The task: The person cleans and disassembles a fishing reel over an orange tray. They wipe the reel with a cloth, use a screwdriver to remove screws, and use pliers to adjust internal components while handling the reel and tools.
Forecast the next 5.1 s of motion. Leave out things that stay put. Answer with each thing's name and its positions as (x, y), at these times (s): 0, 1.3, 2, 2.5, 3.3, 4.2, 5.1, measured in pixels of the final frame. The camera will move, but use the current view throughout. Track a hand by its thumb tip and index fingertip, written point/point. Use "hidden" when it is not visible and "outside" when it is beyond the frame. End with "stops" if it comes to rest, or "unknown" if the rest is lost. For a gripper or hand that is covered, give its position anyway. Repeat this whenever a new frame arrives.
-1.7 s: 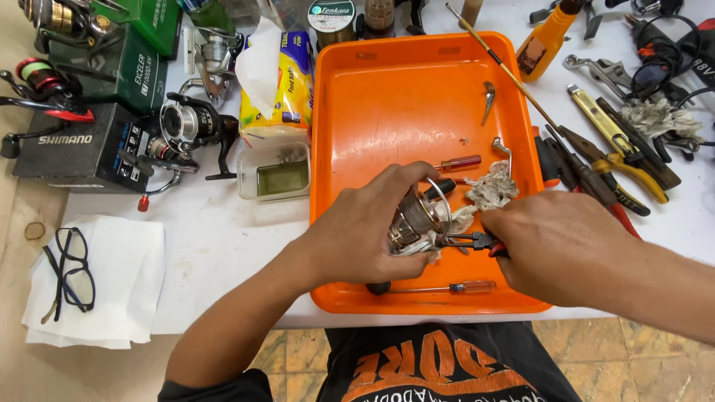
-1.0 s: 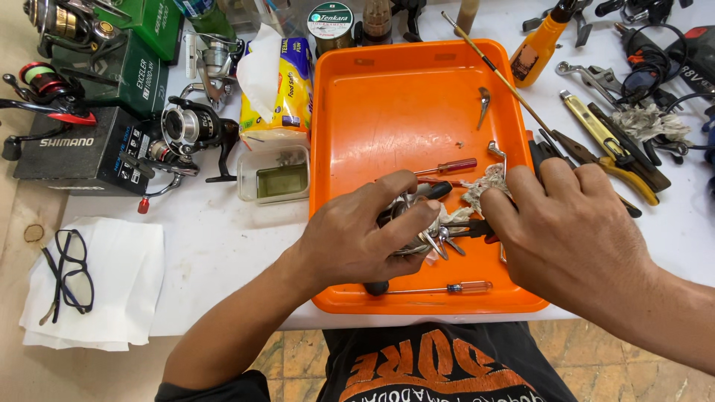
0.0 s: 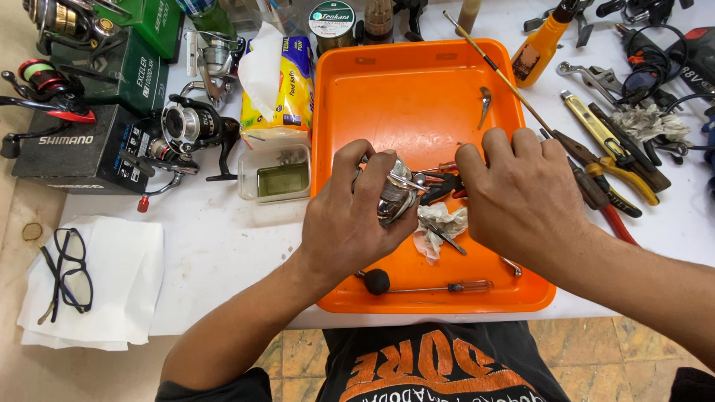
silver spinning fishing reel: (395, 194) (398, 217) (381, 192) (382, 203) (389, 210) (385, 212) (386, 202)
red and black needle-nose pliers: (449, 182) (459, 221) (485, 208) (477, 210) (483, 200) (459, 188) (441, 188)
crumpled stained white cloth: (440, 229) (440, 229) (440, 229) (440, 229) (439, 214) (421, 192) (420, 199)
left hand: (410, 197)/(389, 155) (405, 241)/(417, 181) (393, 226)/(397, 152) (395, 244)/(403, 174) (397, 250)/(419, 167) (396, 256)/(414, 172) (399, 243)/(410, 164)
right hand: (491, 175)/(485, 173) (496, 211)/(485, 207) (515, 199)/(500, 185) (514, 204)/(495, 197) (512, 198)/(506, 190) (484, 185)/(486, 172) (459, 183)/(452, 173)

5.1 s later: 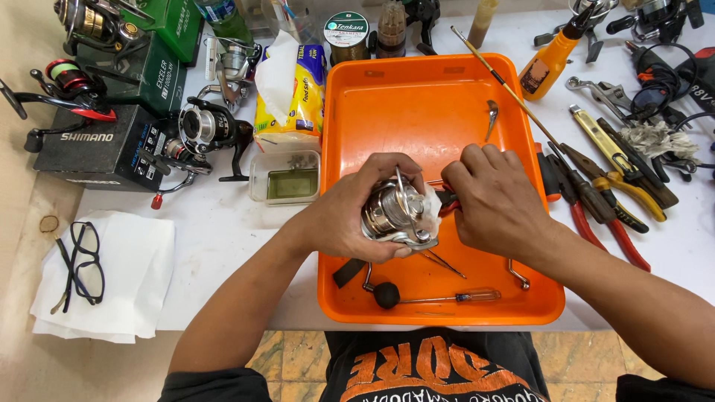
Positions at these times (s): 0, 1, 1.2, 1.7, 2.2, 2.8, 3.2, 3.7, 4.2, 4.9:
silver spinning fishing reel: (394, 210) (392, 212) (379, 202) (398, 213) (402, 198) (409, 203) (418, 203) (419, 198) (400, 194) (417, 185)
red and black needle-nose pliers: (448, 199) (453, 194) (466, 181) (493, 193) (503, 194) (483, 207) (497, 196) (528, 182) (490, 211) (526, 160)
crumpled stained white cloth: (428, 208) (441, 194) (425, 179) (452, 207) (456, 185) (445, 184) (458, 176) (472, 173) (475, 190) (475, 190)
left hand: (405, 251)/(418, 174) (399, 250)/(420, 179) (388, 240)/(401, 161) (408, 251)/(416, 180) (426, 235)/(390, 166) (438, 244)/(406, 167) (443, 247)/(420, 148) (434, 239)/(415, 153) (401, 225)/(387, 155) (427, 209)/(395, 152)
right hand: (466, 194)/(459, 184) (480, 184)/(473, 178) (492, 179)/(480, 160) (460, 203)/(469, 203) (470, 198)/(476, 179) (448, 220)/(458, 169) (459, 211)/(467, 189) (483, 198)/(488, 179) (459, 231)/(452, 210) (495, 164)/(490, 178)

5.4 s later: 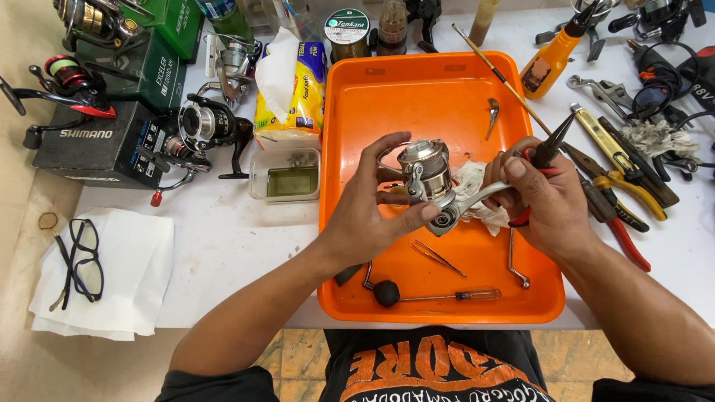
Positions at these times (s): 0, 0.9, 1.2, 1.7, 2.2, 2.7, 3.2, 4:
silver spinning fishing reel: (429, 181) (415, 218) (429, 204) (422, 229) (408, 250) (416, 229) (437, 217) (411, 263)
red and black needle-nose pliers: (544, 156) (519, 186) (545, 167) (532, 188) (508, 203) (519, 182) (552, 165) (496, 199)
left hand: (432, 208)/(408, 140) (400, 174)/(414, 170) (373, 204)/(424, 156) (382, 197)/(409, 130) (403, 190)/(430, 184) (360, 166)/(424, 174) (380, 214)/(401, 215) (419, 219)/(445, 184)
right hand: (510, 161)/(508, 176) (486, 195)/(480, 200) (510, 176)/(501, 187) (494, 198)/(492, 205) (467, 218)/(467, 228) (484, 195)/(481, 204) (523, 179)/(512, 194) (464, 216)/(464, 226)

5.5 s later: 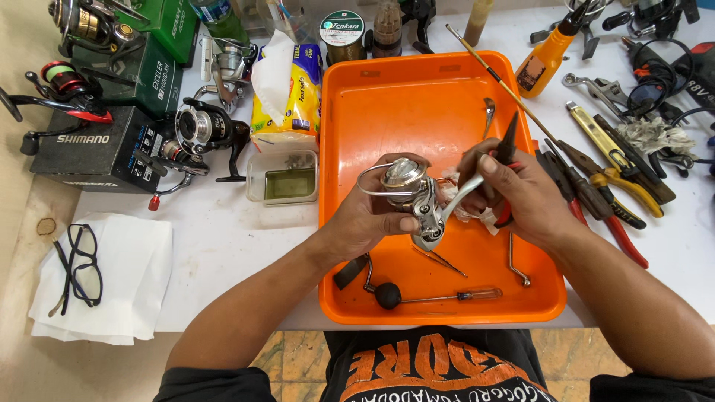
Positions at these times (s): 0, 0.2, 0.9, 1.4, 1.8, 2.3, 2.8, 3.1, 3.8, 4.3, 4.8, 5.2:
silver spinning fishing reel: (413, 197) (390, 182) (369, 164) (365, 165) (379, 171) (356, 160) (359, 155) (363, 157) (344, 146) (351, 148) (352, 148) (353, 153)
red and black needle-nose pliers: (504, 154) (493, 158) (462, 141) (475, 167) (469, 171) (467, 172) (475, 176) stops
small black screwdriver with gold tip: (428, 208) (428, 208) (428, 208) (428, 208) (428, 208) (428, 208) (428, 208) (458, 195) (447, 216) (430, 211) stops
left hand: (424, 230)/(432, 172) (396, 204)/(400, 145) (367, 161)/(374, 112) (334, 172)/(376, 118) (367, 191)/(384, 123) (376, 168)/(351, 121) (356, 163)/(352, 116) (387, 192)/(355, 121) (376, 166)/(331, 101) (383, 169)/(336, 102) (384, 170)/(339, 103) (390, 177)/(339, 102)
right hand: (482, 159)/(461, 167) (472, 166)/(475, 149) (465, 154)/(470, 133) (462, 183)/(472, 167) (473, 188)/(481, 164) (478, 203)/(489, 202) (446, 214)/(438, 203) (466, 210)/(460, 184) (455, 226)/(448, 212) (505, 163)/(513, 138) (571, 155)/(577, 158) (539, 162)/(545, 167)

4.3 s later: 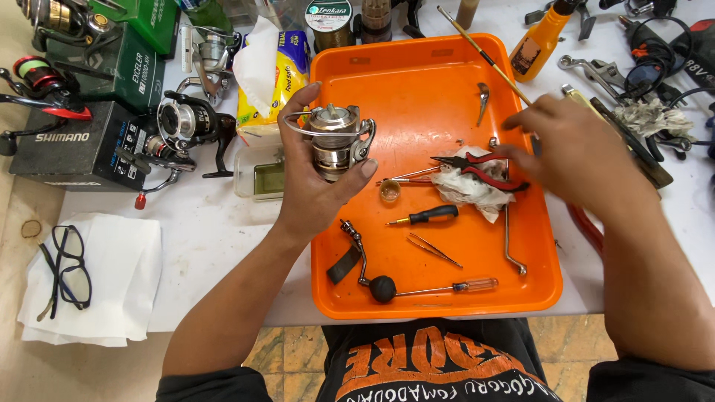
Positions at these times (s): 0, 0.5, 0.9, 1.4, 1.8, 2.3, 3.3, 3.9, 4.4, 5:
large orange and black screwdriver: (536, 145) (536, 145) (536, 145) (536, 145) (546, 155) (654, 102) (522, 168) (508, 175) (507, 164) (504, 164)
left hand: (372, 162)/(320, 93) (373, 164)/(323, 94) (379, 171)/(323, 94) (377, 169)/(321, 92) (378, 170)/(322, 92) (376, 167)/(334, 109) (372, 165)/(326, 103) (369, 160)/(315, 101) stops
right hand: (499, 152)/(507, 126) (566, 142)/(572, 145) (534, 149)/(540, 155) (540, 144)/(554, 154) (538, 156)/(555, 163) (669, 111)/(683, 97) (515, 178)/(512, 161) (503, 185)/(498, 156) (494, 163)/(490, 148) (505, 172)/(507, 144)

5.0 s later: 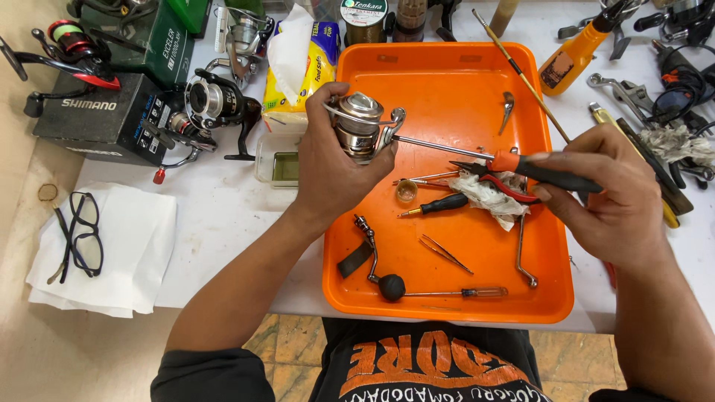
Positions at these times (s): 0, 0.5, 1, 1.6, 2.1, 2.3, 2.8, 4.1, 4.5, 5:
large orange and black screwdriver: (541, 172) (546, 174) (534, 164) (539, 168) (542, 161) (539, 164) (544, 163) (537, 156) (531, 153) (519, 154)
left hand: (396, 147)/(351, 94) (398, 150)/(355, 99) (397, 146)/(353, 98) (396, 148)/(347, 97) (395, 147)/(346, 98) (396, 146)/(347, 97) (396, 148)/(347, 98) (395, 145)/(347, 98) (392, 142)/(343, 90) (384, 137)/(337, 86)
right hand: (533, 182)/(539, 154) (572, 185)/(572, 135) (579, 149)/(546, 132) (555, 172)/(572, 134) (548, 178)/(577, 134) (578, 161)/(548, 142) (553, 176)/(584, 132) (582, 149)/(557, 117) (567, 136)/(537, 128) (515, 171)/(533, 124)

